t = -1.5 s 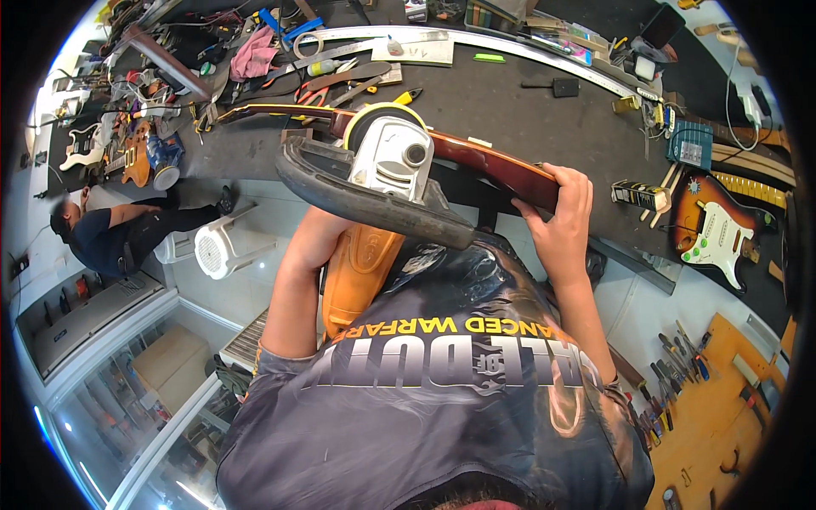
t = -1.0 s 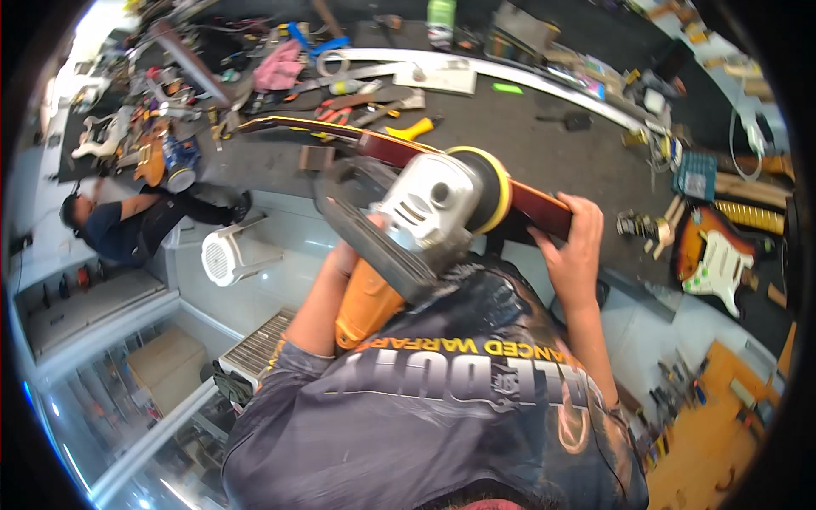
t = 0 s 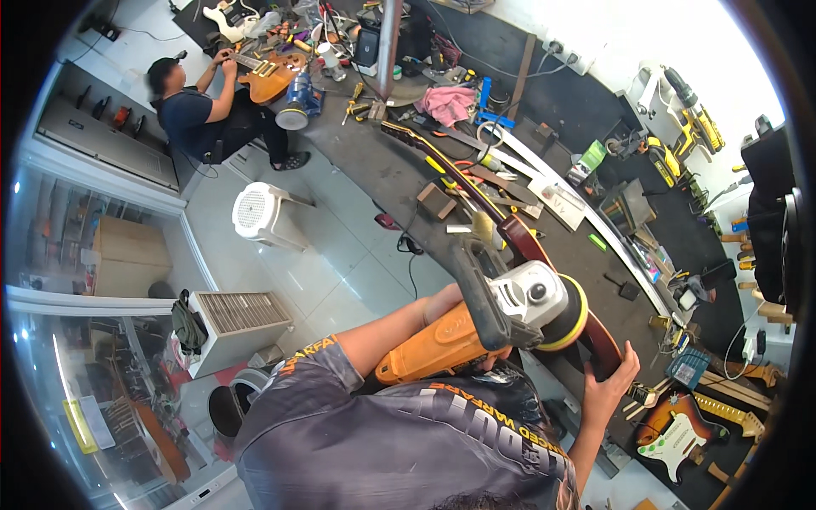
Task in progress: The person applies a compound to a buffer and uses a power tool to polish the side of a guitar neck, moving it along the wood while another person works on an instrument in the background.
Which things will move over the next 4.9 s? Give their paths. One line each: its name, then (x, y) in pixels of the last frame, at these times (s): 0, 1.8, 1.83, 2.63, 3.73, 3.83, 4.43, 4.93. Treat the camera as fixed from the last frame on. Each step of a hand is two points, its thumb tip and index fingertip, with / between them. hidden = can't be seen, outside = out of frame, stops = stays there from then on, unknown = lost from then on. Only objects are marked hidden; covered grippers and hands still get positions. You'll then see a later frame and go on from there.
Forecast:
orange electric polisher with yellow pad: (491, 319) (593, 412) (597, 412) (598, 411) (582, 373) (582, 376) stops
polishing compound bar in black and yellow box: (641, 393) (641, 393) (641, 393) (641, 393) (638, 386) (647, 396) (635, 438) (634, 439)
left hand: (489, 297)/(508, 299) (602, 419)/(601, 402) (605, 422)/(603, 403) (600, 440)/(606, 401) (573, 400)/(564, 376) (571, 400)/(564, 375) (572, 402)/(564, 375) (577, 404)/(567, 375)
right hand: (592, 369)/(630, 342) (592, 481)/(587, 440) (596, 480)/(588, 440) (584, 435)/(587, 410) (622, 374)/(638, 373) (637, 380)/(644, 376) (623, 432)/(615, 427) (618, 434)/(625, 419)

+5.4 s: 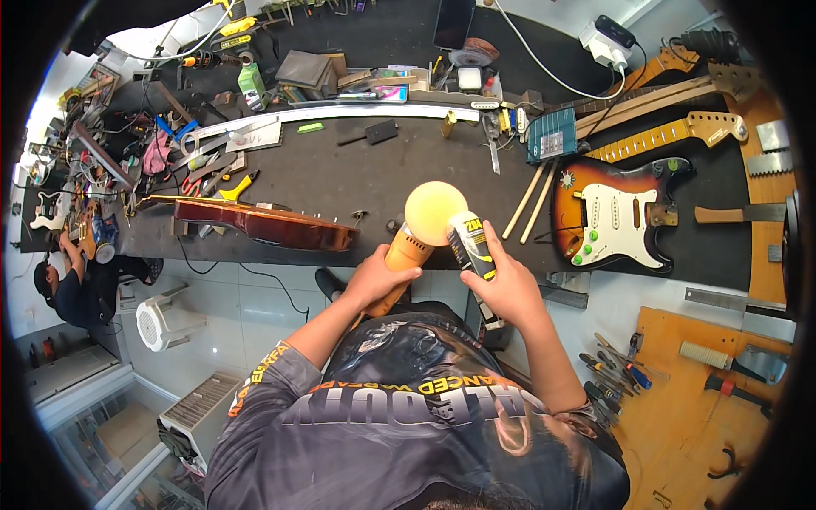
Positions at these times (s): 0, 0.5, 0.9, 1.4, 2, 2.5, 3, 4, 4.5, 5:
orange electric polisher with yellow pad: (414, 245) (412, 244) (415, 245) (416, 246) (415, 246) (413, 245) (407, 243) (431, 267) (308, 396) (183, 385)
polishing compound bar in black and yellow box: (477, 259) (476, 260) (469, 236) (466, 236) (471, 243) (506, 284) (520, 212) (507, 195) stops
left hand: (420, 273)/(393, 255) (418, 272)/(393, 255) (421, 273)/(393, 252) (420, 273)/(393, 251) (420, 274)/(394, 253) (416, 272)/(392, 252) (415, 273)/(387, 235) (431, 301)/(415, 253) (288, 426)/(317, 374) (211, 399)/(202, 373)
right hand: (467, 277)/(492, 223) (466, 279)/(489, 223) (474, 263)/(482, 201) (472, 264)/(480, 202) (475, 273)/(487, 212) (492, 292)/(516, 250) (499, 217)/(527, 195) (486, 299)/(497, 273) (335, 445)/(338, 426) (174, 432)/(179, 416)

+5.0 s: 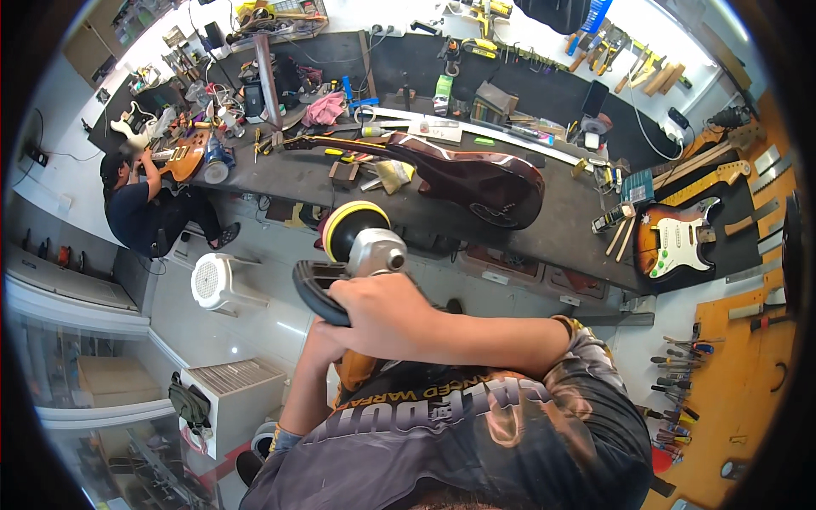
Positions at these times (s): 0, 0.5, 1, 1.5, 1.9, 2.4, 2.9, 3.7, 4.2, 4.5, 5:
orange electric polisher with yellow pad: (360, 280) (358, 241) (354, 206) (380, 224) (338, 186) (334, 175) (337, 161) (338, 159) (342, 174) (339, 167) (334, 166)
left hand: (372, 315)/(366, 288) (353, 241)/(353, 232) (335, 192)/(355, 203) (368, 222)/(368, 222) (309, 167)/(347, 181) (307, 152)/(351, 168) (324, 139)/(355, 154) (325, 136)/(355, 154) (334, 156)/(353, 168) (320, 146)/(352, 162) (313, 149)/(353, 160)
right hand: (327, 328)/(349, 307) (374, 188)/(381, 169) (490, 188)/(497, 165) (491, 187)/(499, 166) (492, 186)/(500, 166) (493, 187)/(503, 167) stops

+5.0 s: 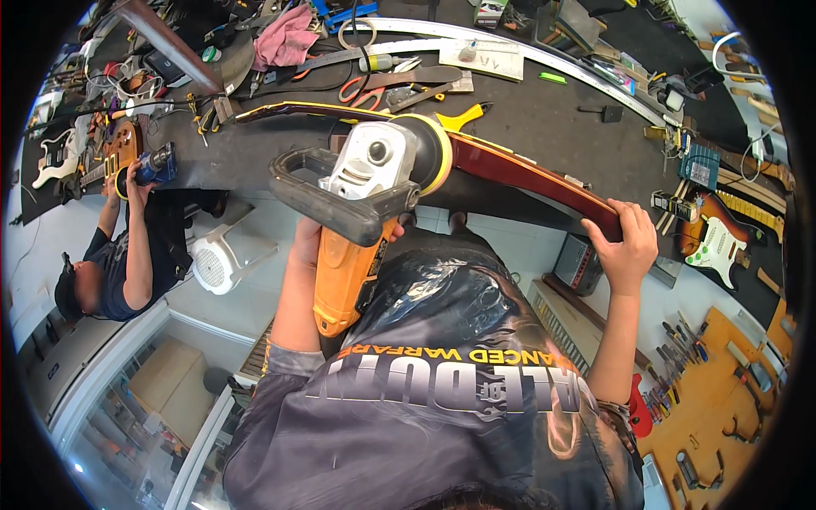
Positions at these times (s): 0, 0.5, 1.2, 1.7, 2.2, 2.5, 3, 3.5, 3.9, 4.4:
orange electric polisher with yellow pad: (360, 212) (366, 210) (394, 221) (394, 218) (402, 239) (407, 235) (395, 240) (393, 232) (405, 229) (366, 215)
left hand: (313, 199)/(383, 174) (323, 195)/(389, 171) (374, 211)/(389, 178) (365, 203)/(400, 178) (366, 222)/(414, 193) (372, 224)/(417, 193) (337, 232)/(409, 198) (344, 224)/(404, 185) (356, 222)/(415, 186) (320, 204)/(388, 170)

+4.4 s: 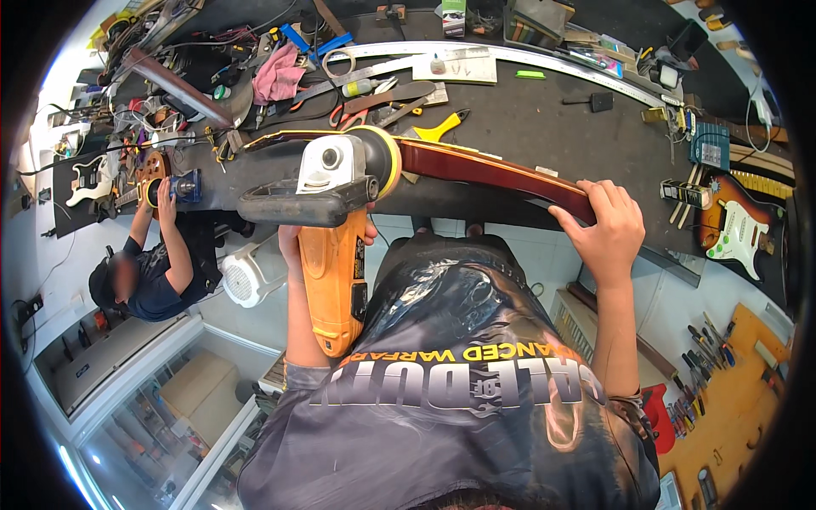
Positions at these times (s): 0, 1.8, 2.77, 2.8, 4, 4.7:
orange electric polisher with yellow pad: (331, 223) (342, 216) (348, 215) (350, 214) (400, 223) (427, 233)
left hand: (285, 214)/(356, 184) (297, 202)/(368, 178) (301, 202)/(372, 177) (302, 203)/(374, 178) (371, 224)/(387, 188) (406, 236)/(407, 199)

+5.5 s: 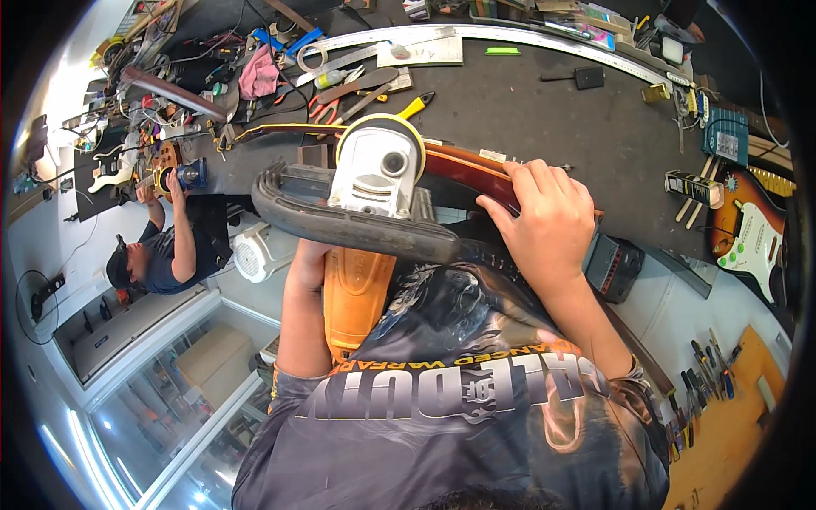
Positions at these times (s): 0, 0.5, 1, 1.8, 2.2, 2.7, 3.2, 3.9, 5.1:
orange electric polisher with yellow pad: (366, 229) (377, 233) (385, 233) (384, 234) (380, 233) (389, 231) (386, 234) (290, 225) (281, 205)
left hand: (338, 234)/(355, 193) (339, 231)/(359, 197) (354, 233)/(371, 196) (349, 230)/(371, 189) (345, 233)/(368, 196) (354, 230)/(379, 191) (365, 239)/(382, 195) (255, 225)/(307, 189) (236, 193)/(305, 168)
right hand: (492, 206)/(513, 169) (494, 199)/(509, 161) (493, 199)/(510, 162) (493, 202)/(511, 164) (494, 203)/(512, 165) (496, 203)/(513, 154) (496, 203)/(515, 154) (503, 198)/(520, 163) (510, 196)/(529, 166)

